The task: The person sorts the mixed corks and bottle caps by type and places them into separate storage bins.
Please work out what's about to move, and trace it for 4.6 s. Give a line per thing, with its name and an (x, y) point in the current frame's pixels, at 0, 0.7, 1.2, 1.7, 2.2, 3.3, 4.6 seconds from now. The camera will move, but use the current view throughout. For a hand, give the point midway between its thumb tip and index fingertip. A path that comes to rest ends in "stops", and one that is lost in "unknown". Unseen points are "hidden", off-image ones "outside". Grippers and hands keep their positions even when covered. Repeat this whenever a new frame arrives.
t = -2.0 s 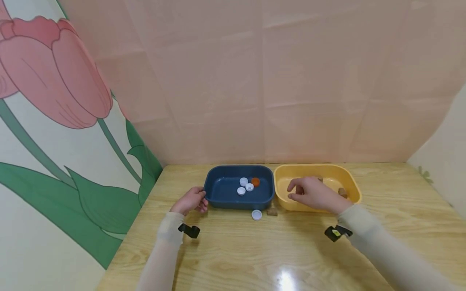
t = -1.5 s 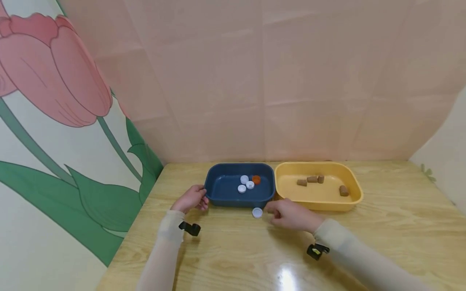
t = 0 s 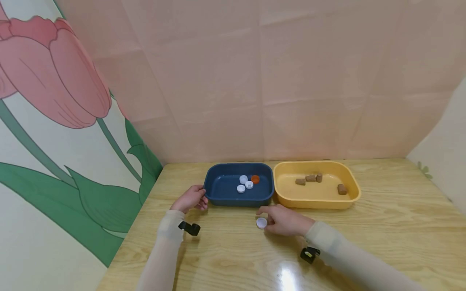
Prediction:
white bottle cap: (261, 222) (261, 222) (258, 219) (255, 206) (252, 188) (240, 173) (238, 180)
right hand: (270, 223) (268, 224) (266, 222) (263, 209) (259, 191) (247, 174) (245, 181)

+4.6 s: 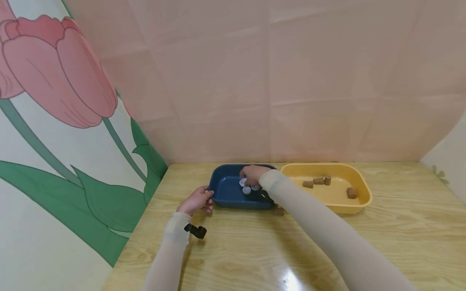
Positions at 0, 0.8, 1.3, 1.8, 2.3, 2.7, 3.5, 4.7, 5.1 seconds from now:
brown cork: (279, 212) (279, 212) (279, 212) (278, 212) (278, 212) (278, 216) (280, 221) (298, 196) (305, 183)
right hand: (250, 182) (251, 182) (257, 179) (274, 209) (288, 217) (288, 219) (291, 223) (309, 199) (317, 188)

